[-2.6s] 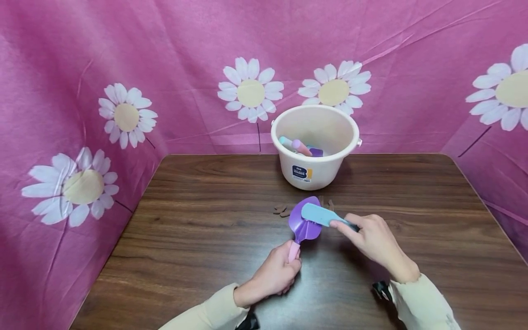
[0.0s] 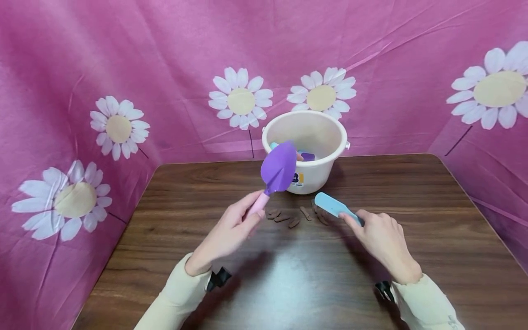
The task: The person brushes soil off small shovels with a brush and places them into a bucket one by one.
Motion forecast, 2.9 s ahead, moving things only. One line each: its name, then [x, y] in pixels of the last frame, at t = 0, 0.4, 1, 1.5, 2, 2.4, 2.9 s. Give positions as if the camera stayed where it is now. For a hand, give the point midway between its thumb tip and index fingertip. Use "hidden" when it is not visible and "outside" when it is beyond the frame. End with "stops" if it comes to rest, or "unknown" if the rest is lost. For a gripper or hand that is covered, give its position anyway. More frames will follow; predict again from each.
purple shovel with pink handle: [274, 179] [283, 163] [297, 141] [307, 139] [301, 157] [297, 155] [297, 155]
light blue brush: [338, 209] [336, 209] [339, 209] [340, 211] [343, 211] [345, 210] [366, 216]
left hand: [273, 205] [283, 181] [303, 158] [309, 150] [289, 135] [273, 149] [255, 180]
right hand: [358, 224] [355, 224] [361, 227] [363, 229] [365, 229] [368, 227] [387, 232]

